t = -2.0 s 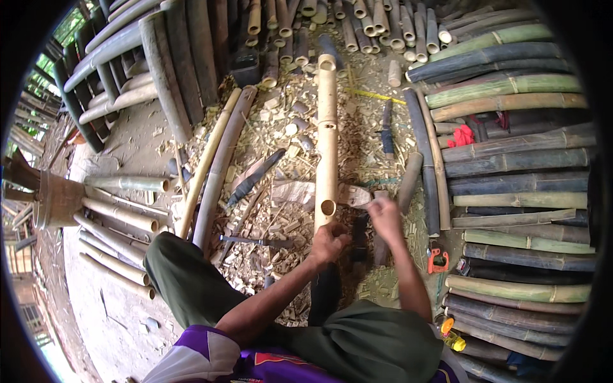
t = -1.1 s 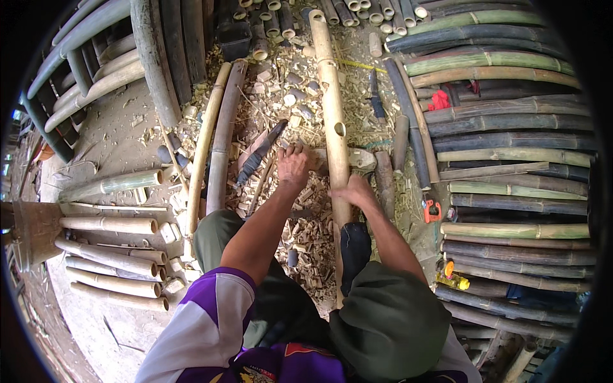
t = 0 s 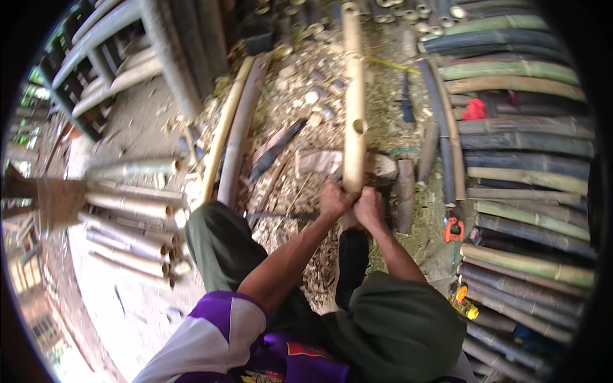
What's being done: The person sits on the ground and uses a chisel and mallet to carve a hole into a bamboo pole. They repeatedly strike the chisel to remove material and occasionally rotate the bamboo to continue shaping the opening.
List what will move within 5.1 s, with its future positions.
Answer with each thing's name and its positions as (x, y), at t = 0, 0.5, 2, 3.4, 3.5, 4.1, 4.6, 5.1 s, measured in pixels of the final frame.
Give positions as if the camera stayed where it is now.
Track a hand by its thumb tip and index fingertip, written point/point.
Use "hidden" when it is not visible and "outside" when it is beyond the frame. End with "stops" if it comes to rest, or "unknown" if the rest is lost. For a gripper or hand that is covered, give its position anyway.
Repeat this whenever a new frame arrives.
pale bamboo pole with round holes: (355, 148) (356, 134) (353, 116) (354, 111) (357, 118) (358, 131) stops
wooden-handled chisel: (280, 216) (280, 218) (403, 141) (391, 95) (398, 109) (408, 189) (402, 189) (421, 189)
left hand: (356, 194)/(343, 192) (297, 217)/(285, 214) (355, 203)/(334, 198) (356, 211)/(335, 203) (359, 208)/(337, 201) (359, 179)/(372, 171) (360, 178)/(373, 169) (366, 174)/(375, 167)
right hand: (358, 197)/(362, 197) (335, 202)/(349, 196) (398, 130)/(392, 127) (385, 90)/(381, 88) (397, 116)/(392, 116) (405, 186)/(397, 182) (389, 199)/(381, 185) (415, 194)/(413, 189)

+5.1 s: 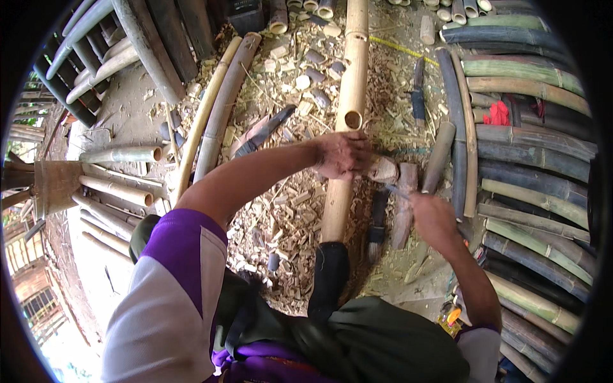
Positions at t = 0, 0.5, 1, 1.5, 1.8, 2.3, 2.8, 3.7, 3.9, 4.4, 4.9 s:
wooden-handled chisel: (421, 204) (379, 235) (374, 132) (367, 145) (368, 148) (376, 152) (363, 131) (375, 144) (374, 134) (373, 145) (387, 135)
thick wooden club mallet: (404, 204) (404, 204) (415, 216) (408, 239) (406, 241) (439, 150) (404, 89) (526, 211) hidden (558, 141) (557, 122)
left hand: (359, 176)/(371, 168) (378, 246)/(397, 231) (396, 148)/(401, 139) (390, 155)/(391, 162) (394, 159)/(393, 163) (401, 160)/(400, 161) (392, 133)/(384, 141) (400, 154)/(398, 155) (398, 138)/(400, 140) (399, 153)/(389, 156) (411, 141)/(404, 143)
right hand: (416, 206)/(414, 200) (385, 218)/(393, 208) (407, 221)/(410, 217) (400, 247)/(395, 240) (398, 250)/(396, 240) (436, 186)/(463, 136) (422, 122)/(437, 84) (484, 226)/(492, 181) (565, 171)/(565, 134) (508, 170)/(515, 130) (492, 138)/(503, 125)

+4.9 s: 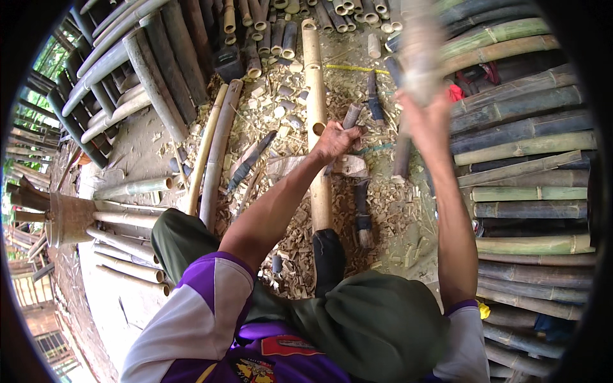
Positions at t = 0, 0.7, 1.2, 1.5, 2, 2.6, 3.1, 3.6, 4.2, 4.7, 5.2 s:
wooden-handled chisel: (344, 132) (344, 231) (338, 228) (348, 206) (351, 207) (351, 187) (346, 226) (355, 215) (346, 228) (353, 217) (352, 165)
thick wooden club mallet: (421, 48) (404, 226) (403, 229) (504, 270) (511, 328) (485, 241) (430, 233) (456, 274) (434, 228) (480, 250) (448, 219)
left hand: (363, 131)/(360, 135) (344, 251)/(357, 235) (338, 246)/(346, 233) (355, 215)/(352, 208) (357, 216)/(359, 209) (359, 203)/(361, 194) (344, 245)/(356, 232) (358, 224)/(358, 216) (345, 249)/(355, 235) (354, 232)/(356, 222) (370, 174)/(363, 174)
right hand: (399, 92)/(411, 82) (390, 255)/(384, 257) (384, 265)/(382, 258) (439, 277)/(452, 261) (465, 305)/(483, 280) (425, 269)/(453, 258) (390, 272)/(407, 256) (461, 298)/(468, 278) (394, 262)/(417, 246) (430, 266)/(441, 263) (402, 254)/(426, 239)

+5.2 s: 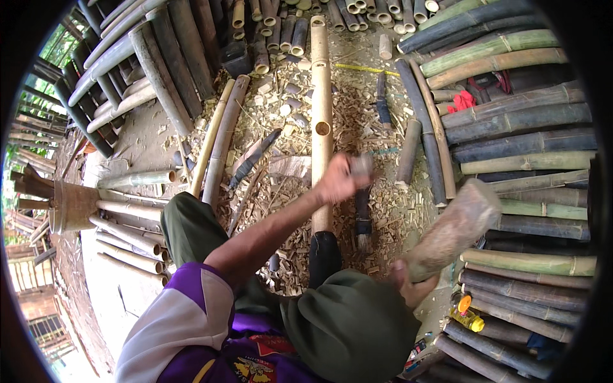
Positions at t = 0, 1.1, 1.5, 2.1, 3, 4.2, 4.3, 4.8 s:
wooden-handled chisel: (355, 169) (359, 139) (352, 132) (354, 129) (341, 132) (321, 132) (331, 138) (331, 139)
thick wooden club mallet: (450, 233) (420, 101) (449, 47) (375, 86) (382, 71) (434, 176) (430, 175) (426, 171)
left hand: (374, 180)/(366, 180) (369, 142)/(365, 138) (350, 133)/(354, 129) (363, 134)/(360, 138) (359, 132)/(356, 137) (348, 128)/(342, 142) (352, 140)/(348, 147) (348, 141)/(349, 143)
right hand: (400, 265)/(426, 251) (412, 140)/(427, 123) (418, 82)/(436, 70) (391, 111)/(400, 97) (389, 103)/(397, 96) (428, 202)/(429, 200) (423, 202)/(423, 200) (419, 202)/(421, 198)

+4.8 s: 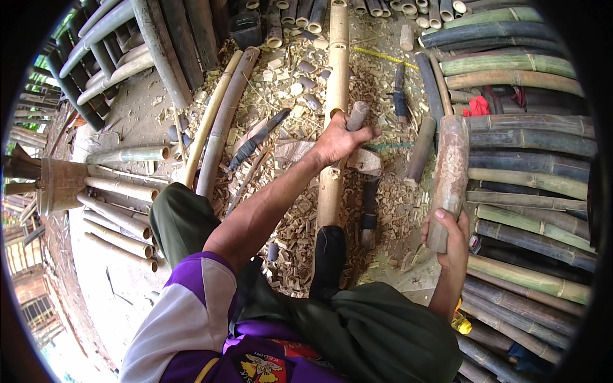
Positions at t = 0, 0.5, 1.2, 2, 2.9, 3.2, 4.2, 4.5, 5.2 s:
wooden-handled chisel: (352, 127) (355, 125) (363, 127) (364, 127) (354, 130) (355, 133) (345, 152) (348, 133) (358, 162)
thick wooden club mallet: (449, 178) (389, 92) (437, 67) (418, 76) (425, 139) (430, 128) (422, 157) (435, 149) (407, 144)
left hand: (371, 133)/(370, 135) (370, 131)/(374, 129) (379, 132)/(379, 135) (377, 138)/(366, 143) (374, 136)/(366, 141) (374, 141)/(362, 145) (344, 157)/(335, 160) (377, 134)/(372, 143) (370, 170)/(372, 166)
right hand: (439, 210)/(439, 204) (411, 143)/(423, 115) (449, 120)/(457, 96) (433, 129)/(443, 105) (422, 184)/(427, 162) (427, 182)/(433, 155) (415, 203)/(421, 179) (422, 196)/(428, 170) (396, 194)/(413, 168)

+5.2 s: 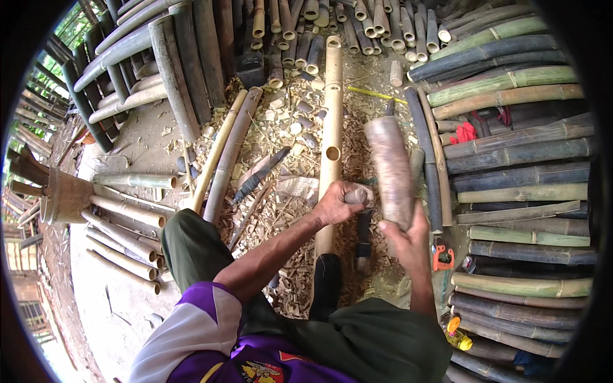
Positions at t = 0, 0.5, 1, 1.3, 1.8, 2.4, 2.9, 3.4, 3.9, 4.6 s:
pale bamboo pole with round holes: (331, 153) (331, 153) (331, 153) (331, 153) (336, 152) (335, 151) (339, 141) (338, 153) (343, 182) (337, 194)
wooden-handled chisel: (351, 196) (325, 190) (390, 136) stops
thick wooden club mallet: (392, 177) (389, 188) (386, 185) (385, 180) (384, 186) stops
left hand: (362, 202)/(363, 199) (338, 185)/(340, 186) (362, 187)/(360, 176) (310, 200)/(313, 178) (314, 198)/(317, 180) (313, 202)/(316, 180) (314, 201)/(317, 181) (315, 193)/(313, 184) (321, 194)/(314, 180) (246, 166)/(245, 161)
right hand: (384, 221)/(399, 198) (381, 210)/(394, 205) (393, 192)/(397, 176) (371, 200)/(384, 193) (323, 248)/(345, 243) (326, 231)/(349, 226) (323, 251)/(345, 248) (321, 229)/(343, 228) (327, 261)/(341, 256) (351, 237)/(347, 254)

